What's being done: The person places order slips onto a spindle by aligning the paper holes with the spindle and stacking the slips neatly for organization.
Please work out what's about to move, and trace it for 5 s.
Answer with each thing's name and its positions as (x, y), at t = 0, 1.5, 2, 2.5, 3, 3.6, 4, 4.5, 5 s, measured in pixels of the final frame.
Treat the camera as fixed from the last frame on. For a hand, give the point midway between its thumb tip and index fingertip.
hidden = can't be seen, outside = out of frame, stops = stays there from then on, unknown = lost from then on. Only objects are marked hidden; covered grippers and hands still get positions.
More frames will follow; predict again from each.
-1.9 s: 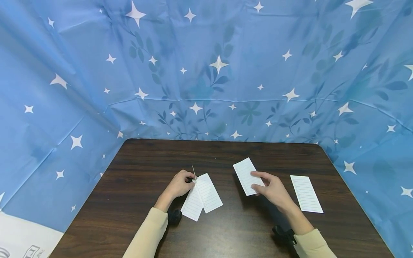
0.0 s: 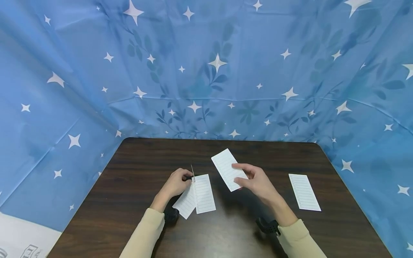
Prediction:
white lined order slip: (229, 170) (213, 166) (209, 165) (206, 165) (207, 167) (207, 169) (208, 173) (208, 178) (208, 183)
left hand: (195, 179) (194, 158) (193, 158) (191, 161) (191, 163) (192, 166) (193, 169) (193, 174) (194, 179)
right hand: (236, 174) (222, 169) (217, 169) (218, 169) (217, 170) (218, 173) (219, 176) (219, 181) (219, 185)

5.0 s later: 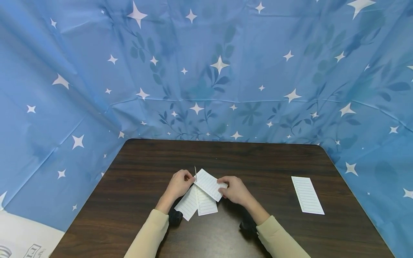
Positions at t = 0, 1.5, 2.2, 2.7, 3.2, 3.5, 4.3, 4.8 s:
right hand: (221, 187) (229, 190) (241, 189) (252, 188) (264, 186) (272, 187) (299, 190) (312, 193)

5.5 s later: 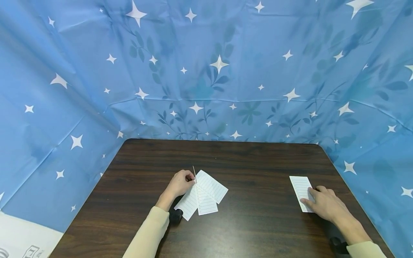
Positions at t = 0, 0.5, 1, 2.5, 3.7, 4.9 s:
white lined order slip: (303, 193) (301, 194) (297, 194) (274, 187) (256, 181) (242, 174)
right hand: (309, 194) (308, 195) (305, 196) (285, 188) (265, 181) (251, 176)

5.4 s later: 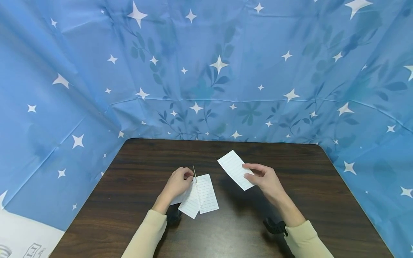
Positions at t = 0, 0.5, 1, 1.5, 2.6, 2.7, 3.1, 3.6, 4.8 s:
white lined order slip: (237, 170) (230, 169) (225, 167) (219, 167) (210, 167) (209, 167) (208, 169) (208, 170) (209, 176)
left hand: (196, 177) (193, 169) (193, 162) (200, 159) (195, 159) (194, 160) (194, 162) (194, 164) (195, 170)
right hand: (247, 172) (240, 170) (235, 169) (230, 168) (222, 170) (221, 171) (220, 173) (220, 176) (220, 180)

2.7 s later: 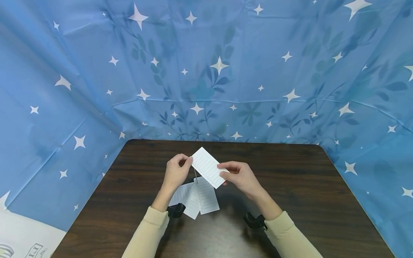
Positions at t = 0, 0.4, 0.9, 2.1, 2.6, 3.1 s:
white lined order slip: (210, 168) (208, 170) (209, 170) (209, 177) (210, 181) (210, 185)
left hand: (195, 160) (194, 163) (194, 164) (196, 171) (197, 175) (197, 179)
right hand: (221, 171) (221, 174) (220, 176) (221, 181) (222, 184) (222, 187)

